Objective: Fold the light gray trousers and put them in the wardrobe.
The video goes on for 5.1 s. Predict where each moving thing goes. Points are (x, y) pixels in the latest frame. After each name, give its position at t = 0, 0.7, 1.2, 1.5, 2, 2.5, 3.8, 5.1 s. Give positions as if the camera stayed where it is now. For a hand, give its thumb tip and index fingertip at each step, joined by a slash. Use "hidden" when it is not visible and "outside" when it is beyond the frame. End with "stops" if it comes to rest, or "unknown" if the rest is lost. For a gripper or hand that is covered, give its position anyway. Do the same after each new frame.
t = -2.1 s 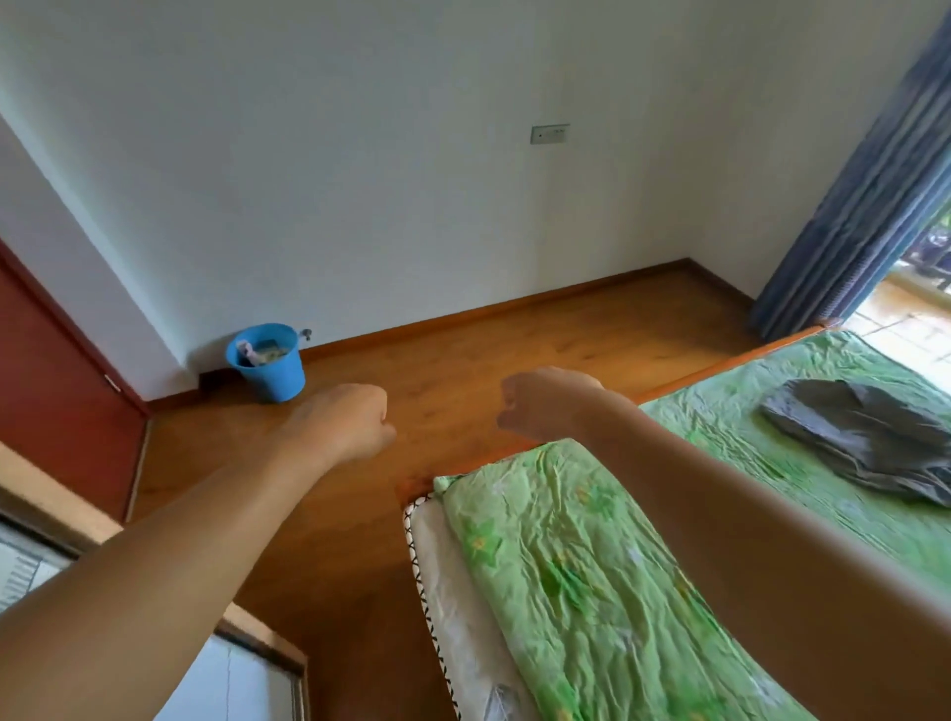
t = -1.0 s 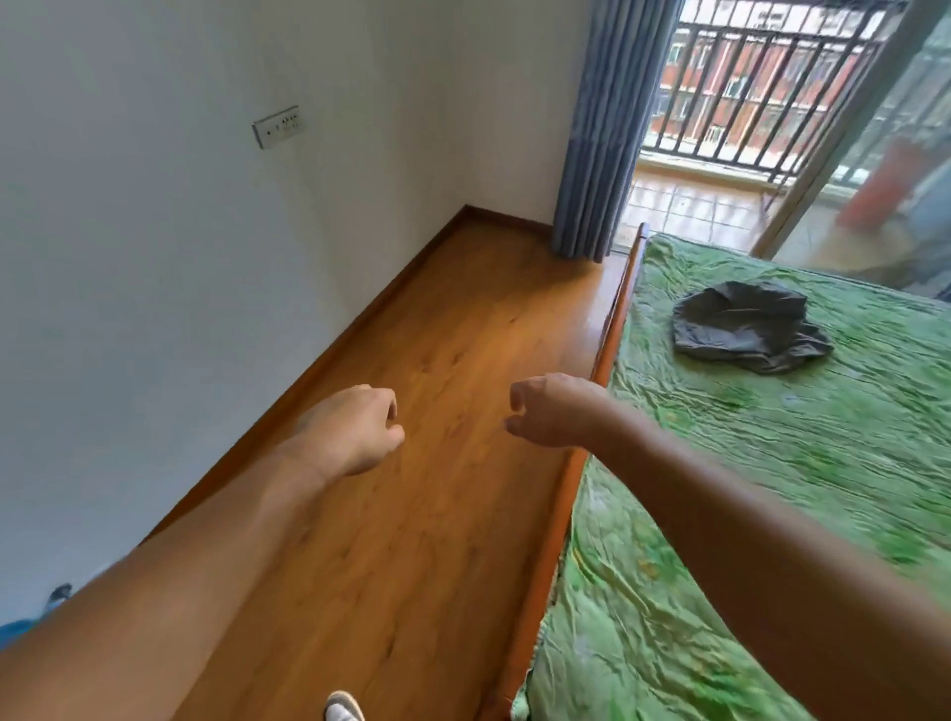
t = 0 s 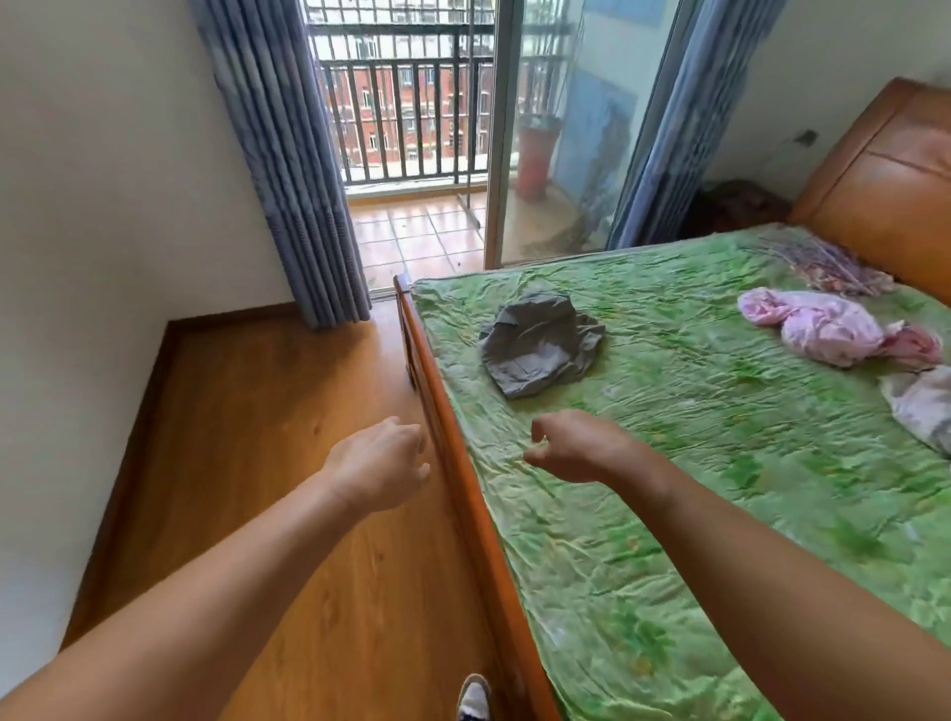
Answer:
light gray trousers: (539, 343) (539, 343) (539, 343) (539, 343) (543, 339) (545, 307) (619, 244) (599, 203)
left hand: (436, 458)/(425, 452) (479, 284)/(484, 282) (505, 293)/(510, 295) (477, 318)/(491, 322) (476, 348)/(511, 337) (510, 294)/(521, 293) (647, 161)/(645, 161) (601, 60)/(595, 68)
right hand: (524, 451)/(537, 442) (537, 306)/(552, 312) (547, 323)/(558, 332) (520, 348)/(527, 349) (507, 369)/(508, 371) (544, 320)/(547, 317) (709, 127)/(706, 123) (686, 147)/(705, 172)

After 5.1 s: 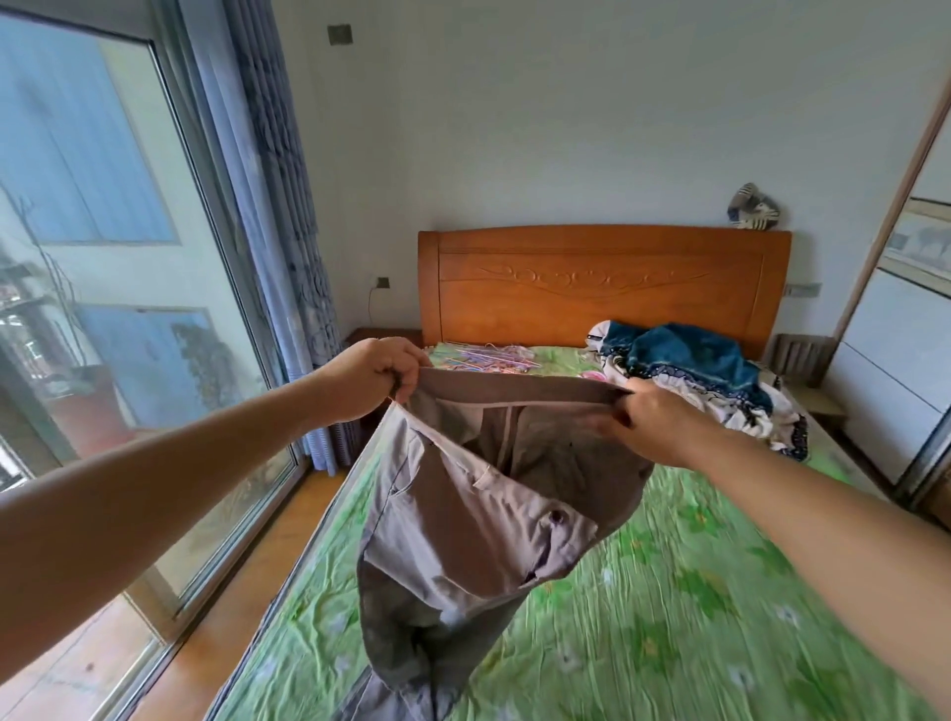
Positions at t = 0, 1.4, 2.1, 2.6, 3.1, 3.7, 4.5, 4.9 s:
light gray trousers: (475, 528) (532, 402) (530, 401) (511, 422) (514, 442) (536, 482) (575, 483) (573, 498)
left hand: (378, 378)/(401, 400) (381, 220)/(373, 213) (365, 225)/(379, 227) (445, 302)/(420, 287) (458, 321)/(450, 323) (478, 399)/(464, 380) (465, 515)/(467, 431) (465, 515)/(463, 473)
right hand: (589, 423)/(625, 434) (657, 161)/(688, 179) (671, 212)/(667, 200) (592, 294)/(624, 290) (584, 305)/(598, 307) (581, 322)/(590, 327) (601, 324)/(584, 342) (596, 330)/(580, 349)

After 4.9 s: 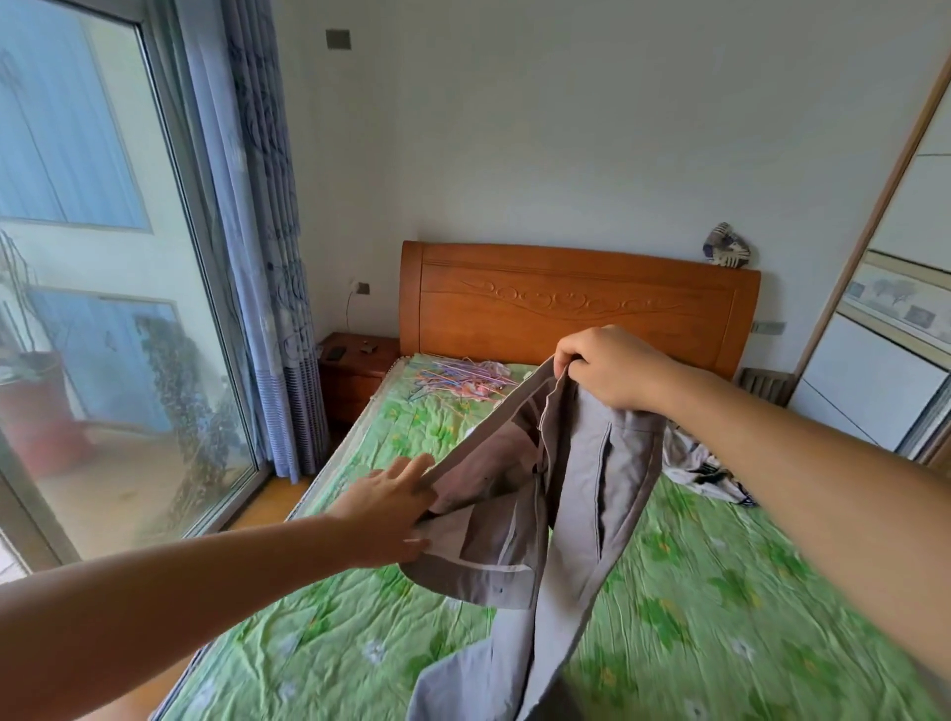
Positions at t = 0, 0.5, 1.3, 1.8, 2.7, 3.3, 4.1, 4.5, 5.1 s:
light gray trousers: (542, 528) (556, 560) (546, 560) (534, 526) (506, 515) (482, 555) (502, 546) (529, 543) (554, 540)
left hand: (432, 543)/(432, 497) (512, 661)/(498, 520) (497, 545)/(499, 521) (484, 426)/(480, 427) (478, 392)/(453, 382) (509, 370)/(514, 376) (464, 440)/(486, 410) (438, 476)/(440, 452) (462, 465)/(455, 446)
right hand: (576, 361)/(559, 379) (569, 367)/(552, 386) (578, 362)/(558, 381) (575, 364)/(550, 379) (558, 370)/(553, 364) (525, 394)/(501, 400) (539, 390)/(552, 381) (555, 383)/(574, 372) (589, 376)/(608, 363)

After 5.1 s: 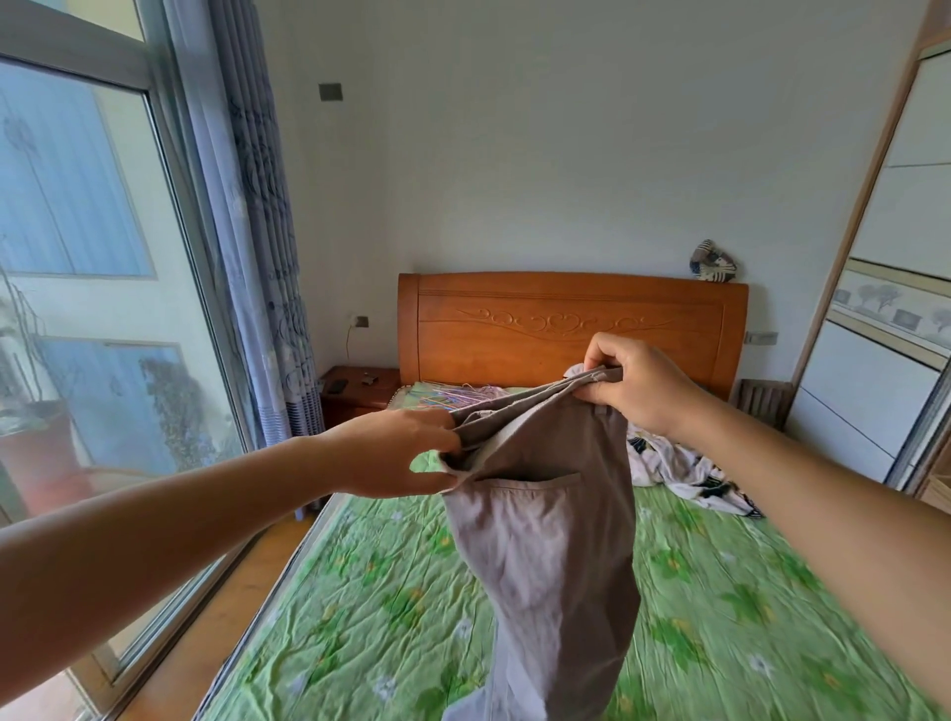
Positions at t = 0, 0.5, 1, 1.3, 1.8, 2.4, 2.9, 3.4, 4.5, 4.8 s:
light gray trousers: (547, 550) (476, 512) (467, 413) (479, 397) (496, 402) (455, 417) (375, 454) (445, 454) (542, 593) (529, 707)
left hand: (457, 482)/(450, 464) (442, 377)/(421, 363) (413, 194)/(404, 189) (383, 188)/(405, 152) (480, 213)/(469, 197) (496, 168)/(485, 150) (394, 202)/(381, 186) (389, 159)/(363, 145) (486, 407)/(495, 385) (511, 528)/(514, 513)
right hand: (572, 392)/(587, 378) (557, 405)/(543, 371) (566, 237)/(568, 235) (560, 202)/(569, 148) (532, 169)/(561, 90) (601, 417)/(589, 426) (552, 470)/(521, 447) (560, 367)/(558, 298) (711, 418)/(714, 415) (641, 531)/(643, 534)

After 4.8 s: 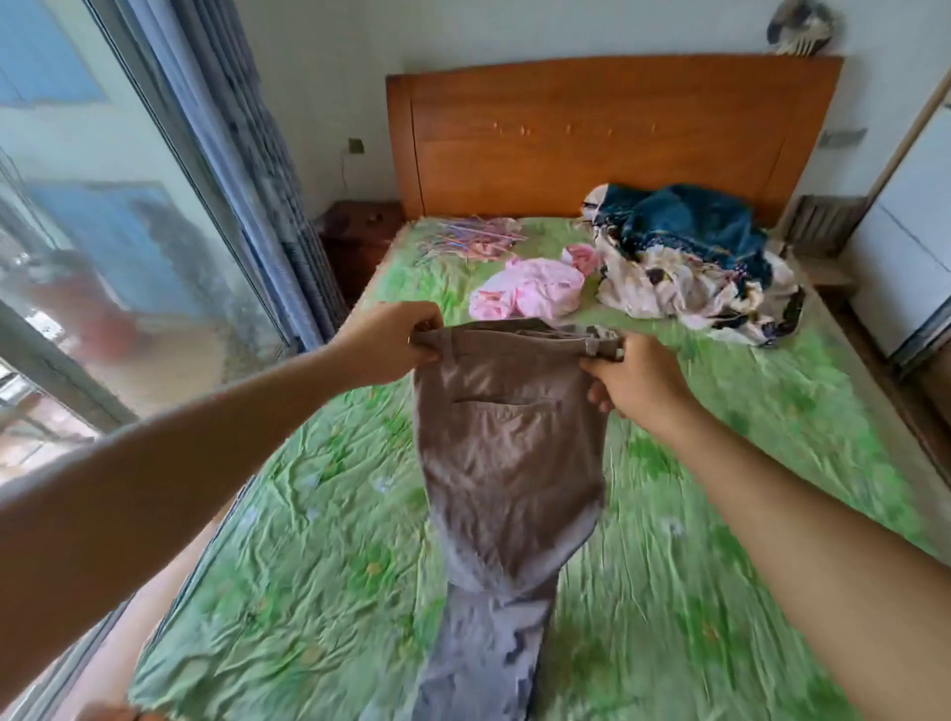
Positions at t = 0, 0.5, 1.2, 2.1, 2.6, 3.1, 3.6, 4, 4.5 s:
light gray trousers: (505, 505) (512, 539) (522, 560) (522, 560) (512, 577) (511, 585) (509, 588) (513, 555) (535, 509)
left hand: (431, 358)/(435, 343) (467, 376)/(475, 364) (457, 549)/(452, 537) (443, 686)/(447, 688) outside outside outside outside (469, 510)/(470, 513)
right hand: (581, 360)/(583, 363) (575, 382)/(573, 365) (536, 563)/(556, 564) (510, 675)/(525, 661) outside outside outside outside (530, 521)/(531, 535)

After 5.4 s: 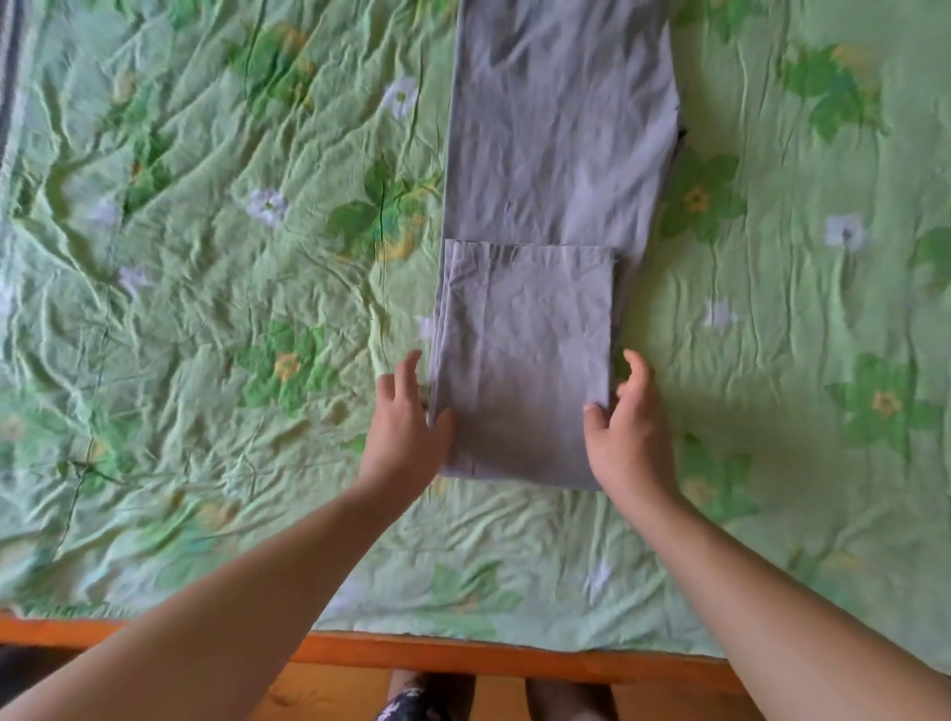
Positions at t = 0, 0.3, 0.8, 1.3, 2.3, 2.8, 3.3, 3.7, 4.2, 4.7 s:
light gray trousers: (542, 245) (542, 245) (542, 245) (542, 245) (543, 213) (544, 178) (551, 263) (547, 307) (552, 295) (554, 277)
left hand: (448, 416)/(424, 360) (505, 302)/(506, 249) (545, 88)/(539, 33) (545, 57)/(535, 5) (465, 239)/(468, 238) (463, 317)/(467, 317) (468, 458)/(476, 455) (480, 335)/(475, 330) (477, 124)/(482, 120) (465, 351)/(463, 339)
right hand: (588, 406)/(620, 362) (537, 310)/(557, 254) (554, 88)/(571, 33) (554, 54)/(572, 3) (606, 243)/(602, 242) (587, 318)/(591, 304) (607, 452)/(610, 423) (585, 343)/(595, 331) (597, 127)/(603, 132) (619, 291)/(622, 278)

